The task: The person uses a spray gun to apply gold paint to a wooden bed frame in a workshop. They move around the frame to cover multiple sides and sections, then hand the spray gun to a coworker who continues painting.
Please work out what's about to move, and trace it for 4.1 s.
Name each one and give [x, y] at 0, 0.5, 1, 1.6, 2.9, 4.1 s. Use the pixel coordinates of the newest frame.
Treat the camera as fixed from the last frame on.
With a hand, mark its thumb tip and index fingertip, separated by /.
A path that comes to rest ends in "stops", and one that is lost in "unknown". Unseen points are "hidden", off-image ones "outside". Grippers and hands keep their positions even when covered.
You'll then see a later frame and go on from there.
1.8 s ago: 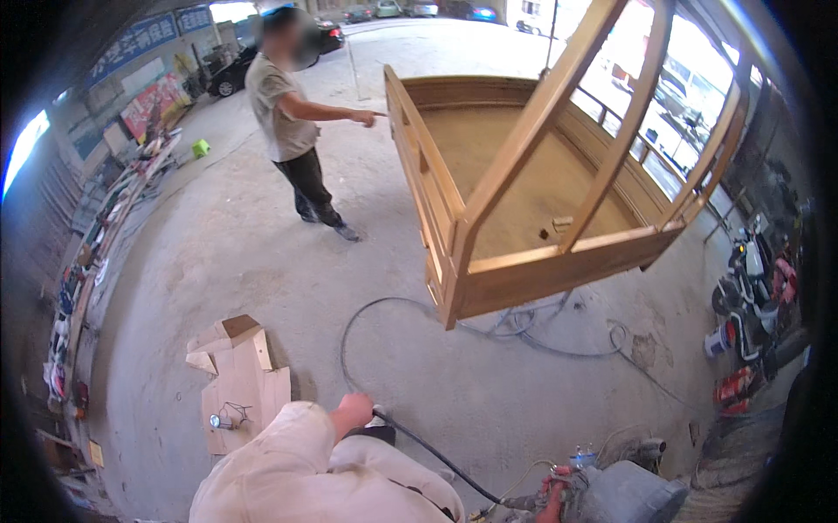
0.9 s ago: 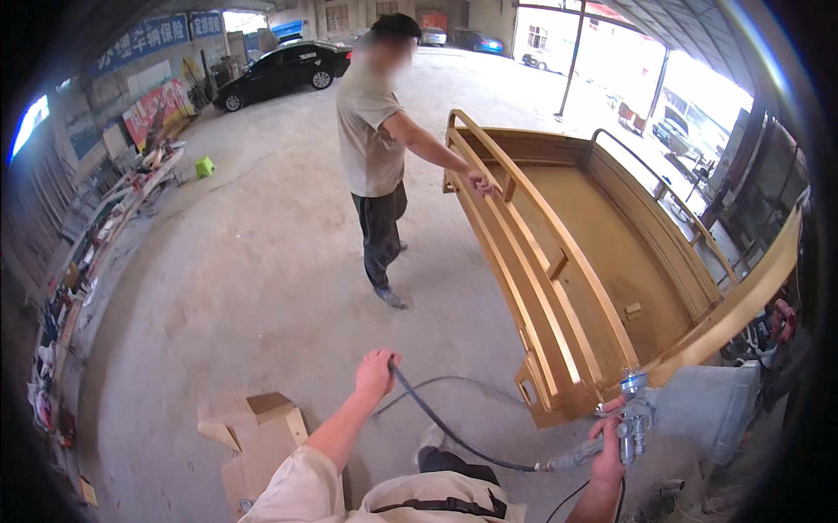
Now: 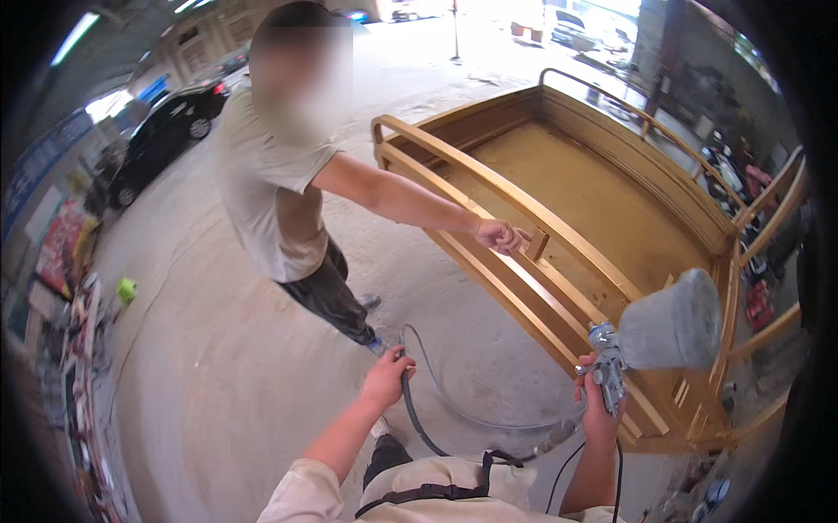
paint spray gun with gray cup: [631, 349] [605, 384] [602, 359] [514, 341] [423, 421] [448, 248]
black air hose: [416, 421] [410, 405] [409, 347] [354, 334] [449, 375] [376, 264]
left hand: [413, 370]/[412, 364] [412, 375]/[420, 365] [313, 374]/[320, 365] [301, 350]/[306, 348] [301, 348]/[303, 350] [340, 306]/[344, 308]
right hand: [592, 372]/[594, 356] [550, 378]/[566, 364] [541, 368]/[561, 352] [459, 369]/[476, 359] [385, 440]/[394, 446] [437, 289]/[455, 284]

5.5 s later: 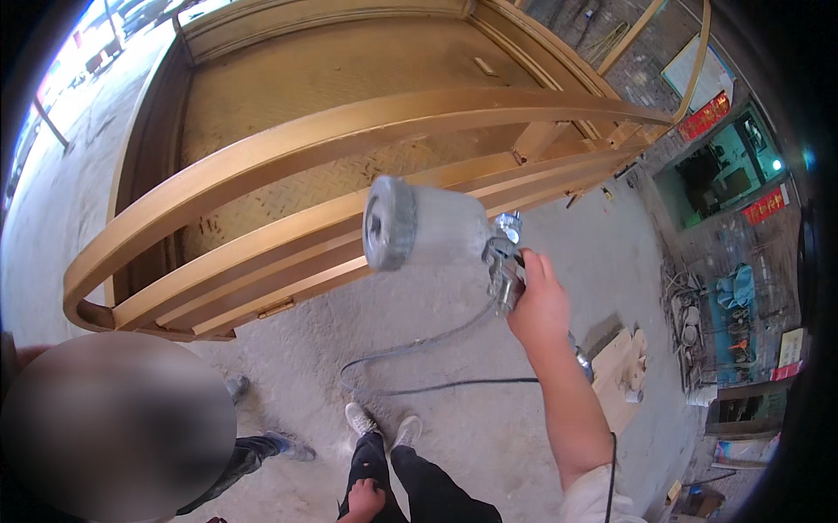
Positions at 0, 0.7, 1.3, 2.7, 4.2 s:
paint spray gun with gray cup: [456, 241] [471, 238] [467, 262] [458, 362] [468, 251]
black air hose: [426, 388] [450, 392] [452, 403] [465, 427] [459, 404]
right hand: [519, 287]/[524, 256] [537, 265]/[543, 245] [536, 294]/[539, 271] [509, 377]/[509, 354] [539, 284]/[542, 271]

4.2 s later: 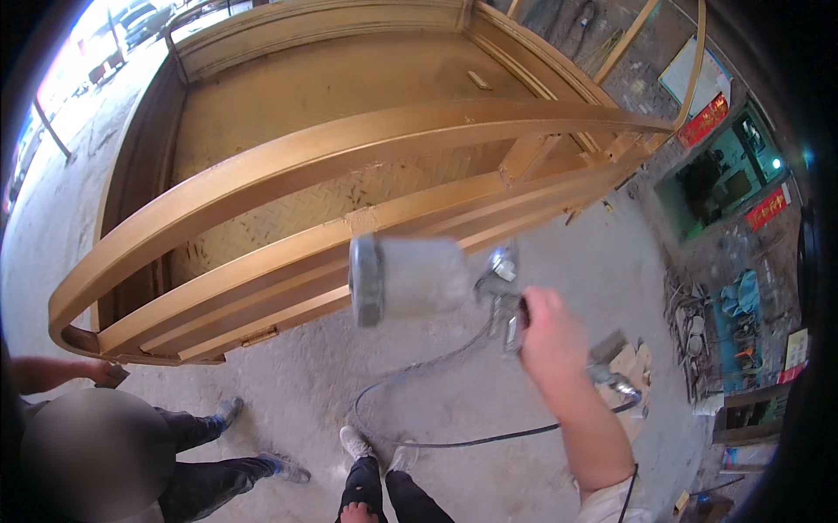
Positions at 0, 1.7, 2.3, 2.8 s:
paint spray gun with gray cup: [448, 281] [543, 397] [617, 313] [538, 365]
black air hose: [439, 445] [509, 486] [434, 518] [174, 414]
left hand: [373, 515]/[365, 508] [470, 476]/[461, 447] [303, 509]/[287, 490] [229, 456]/[230, 445]
right hand: [527, 315]/[530, 301] [540, 426]/[539, 408] [556, 341]/[551, 331] [451, 357]/[454, 341]

